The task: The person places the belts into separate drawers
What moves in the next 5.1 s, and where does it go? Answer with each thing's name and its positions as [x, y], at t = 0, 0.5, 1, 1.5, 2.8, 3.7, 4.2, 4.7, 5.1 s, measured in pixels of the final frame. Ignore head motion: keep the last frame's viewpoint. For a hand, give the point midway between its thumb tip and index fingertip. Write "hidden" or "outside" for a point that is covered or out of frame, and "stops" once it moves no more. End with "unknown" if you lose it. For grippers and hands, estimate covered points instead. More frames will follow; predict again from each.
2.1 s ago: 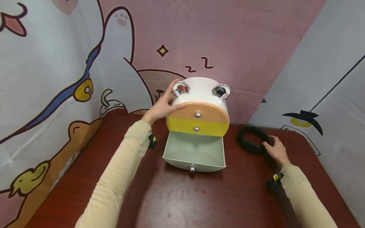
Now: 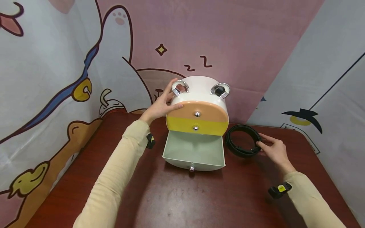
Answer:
coiled black belt: [244, 141] [242, 143] [242, 143] [234, 147] [204, 149] [194, 146] stops
right hand: [264, 137] [263, 138] [263, 137] [255, 139] [222, 142] [212, 140] [214, 141] [213, 146] [211, 150]

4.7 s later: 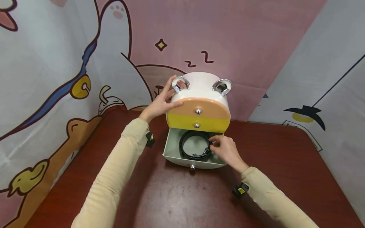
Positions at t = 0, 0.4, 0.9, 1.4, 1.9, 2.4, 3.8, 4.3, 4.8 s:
pale green drawer: [194, 151] [194, 151] [194, 151] [194, 151] [194, 151] [194, 151] [195, 142] [195, 139] [196, 136]
right hand: [214, 143] [212, 148] [205, 154] [203, 160] [198, 172] [196, 171] [194, 155] [195, 149] [196, 142]

